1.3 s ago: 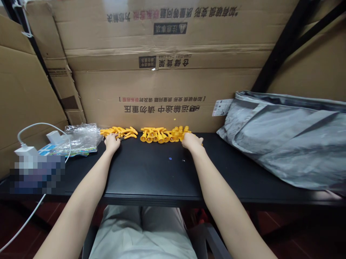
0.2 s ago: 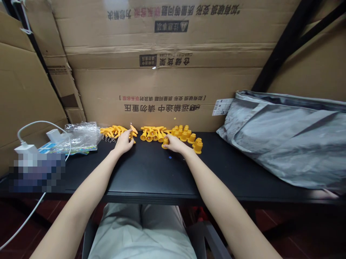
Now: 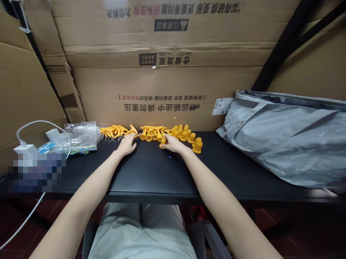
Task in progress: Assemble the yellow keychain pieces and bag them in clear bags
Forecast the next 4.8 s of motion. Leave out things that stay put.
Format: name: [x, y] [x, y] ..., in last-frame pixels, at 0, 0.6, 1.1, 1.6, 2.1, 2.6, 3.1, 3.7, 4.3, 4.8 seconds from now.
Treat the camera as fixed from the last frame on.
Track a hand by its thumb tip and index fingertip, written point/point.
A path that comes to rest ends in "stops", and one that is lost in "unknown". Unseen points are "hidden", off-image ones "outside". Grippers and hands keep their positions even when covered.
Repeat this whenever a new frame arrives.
yellow T-handle with metal spiral: [133, 140] [136, 144] [136, 144] [138, 144] [139, 142] stops
yellow flared plastic sleeve: [163, 143] [161, 142] [160, 143] [157, 142] [153, 141] [152, 142] [151, 140] stops
left hand: [135, 143]/[138, 135] [133, 144]/[136, 139] [132, 146]/[134, 144] [136, 146]/[137, 144] [138, 145]/[139, 142] [137, 145]/[137, 142] stops
right hand: [162, 146]/[162, 141] [157, 148]/[161, 146] [160, 146]/[160, 143] [158, 145]/[157, 142] [152, 144]/[149, 139] [151, 140]/[155, 142] [151, 139]/[155, 145] [154, 139]/[155, 137] [156, 130]/[159, 143] [155, 144]/[152, 133]

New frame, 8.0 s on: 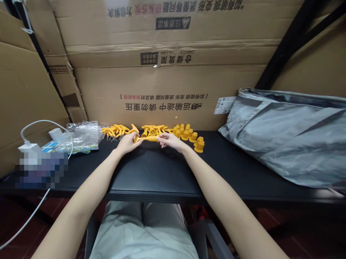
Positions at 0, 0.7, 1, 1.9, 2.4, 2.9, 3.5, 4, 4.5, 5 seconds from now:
yellow T-handle with metal spiral: [141, 139] [142, 139] [142, 139] [141, 139] [141, 139] [141, 140] [169, 123] [147, 127] stops
yellow flared plastic sleeve: [154, 138] [155, 138] [155, 138] [153, 138] [153, 138] [153, 138] [181, 125] [158, 126] stops
left hand: [142, 140]/[140, 137] [144, 141]/[141, 138] [144, 141]/[141, 138] [143, 141]/[141, 138] [143, 141]/[140, 137] [144, 142]/[141, 137] [146, 146]/[145, 134] stops
right hand: [155, 139]/[158, 141] [156, 131]/[160, 141] [158, 130]/[159, 141] [155, 138]/[157, 140] [155, 135]/[158, 142] [155, 133]/[157, 141] [178, 123]/[181, 125] [164, 136]/[165, 127] [175, 137]/[179, 129] [194, 140]/[199, 135]

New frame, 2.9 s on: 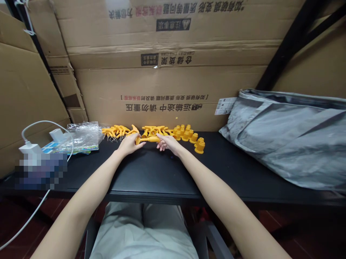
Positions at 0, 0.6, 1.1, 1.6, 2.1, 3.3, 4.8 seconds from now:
yellow T-handle with metal spiral: [141, 140] [169, 124] [147, 128] stops
yellow flared plastic sleeve: [154, 139] [181, 126] [159, 127] stops
yellow T-handle with metal spiral: hidden hidden hidden hidden hidden [132, 134] [134, 141]
left hand: [144, 143]/[141, 138] [146, 147]/[145, 135] [146, 148]/[145, 140] [145, 147]/[145, 141] [144, 147]/[145, 142] [129, 140]/[129, 135] [138, 143]/[135, 145]
right hand: [156, 134]/[157, 142] [178, 124]/[182, 126] [164, 137]/[165, 127] [175, 137]/[179, 130] [195, 141]/[199, 136] [166, 148]/[165, 141] [159, 147]/[161, 143]

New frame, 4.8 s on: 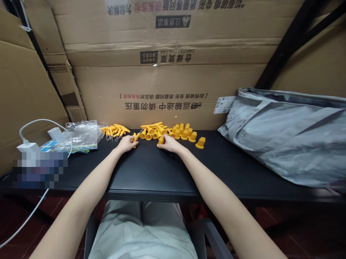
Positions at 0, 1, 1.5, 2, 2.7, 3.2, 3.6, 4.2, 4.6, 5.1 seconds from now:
yellow T-handle with metal spiral: [134, 140] [139, 145] [140, 144] [140, 143] [140, 141] stops
yellow flared plastic sleeve: [161, 140] [160, 142] [161, 141] [159, 142] [154, 141] stops
left hand: [137, 142]/[134, 144] [139, 147]/[138, 145] [139, 147]/[138, 145] [140, 146]/[139, 144] [139, 143]/[140, 140] stops
right hand: [158, 146]/[160, 141] [164, 144]/[159, 141] [164, 144]/[159, 140] [161, 145]/[157, 141] [153, 140]/[153, 139] [153, 139]/[155, 139] [155, 143]/[155, 138] [156, 132]/[155, 138] [155, 136]/[156, 139] [155, 132]/[155, 143]

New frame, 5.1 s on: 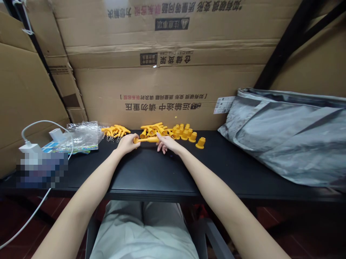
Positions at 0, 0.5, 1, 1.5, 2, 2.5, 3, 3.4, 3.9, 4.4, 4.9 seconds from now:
right hand: [156, 132]/[155, 143] [155, 134]/[157, 142] [154, 139]/[156, 138] [155, 141]/[154, 134] [155, 139]/[155, 134] [155, 137]/[156, 141] [154, 140]/[156, 139] [154, 135]/[157, 143] [154, 141]/[154, 135] [155, 133]/[156, 143] [157, 133]/[156, 138]

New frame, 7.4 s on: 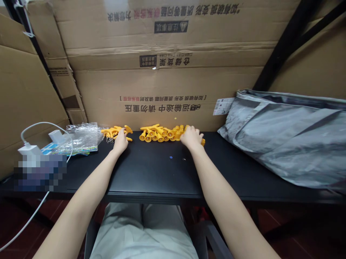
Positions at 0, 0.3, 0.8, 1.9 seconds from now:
yellow flared plastic sleeve: [202, 142] [199, 144] [174, 148] [160, 144]
yellow T-handle with metal spiral: [127, 130] [126, 129] [129, 130] [135, 140]
left hand: [125, 135]/[127, 129] [128, 132]/[126, 128] [132, 133]/[128, 135] [134, 136]/[133, 130]
right hand: [183, 134]/[186, 128] [190, 140]/[193, 137] [173, 147]/[169, 144] [156, 149]/[156, 142]

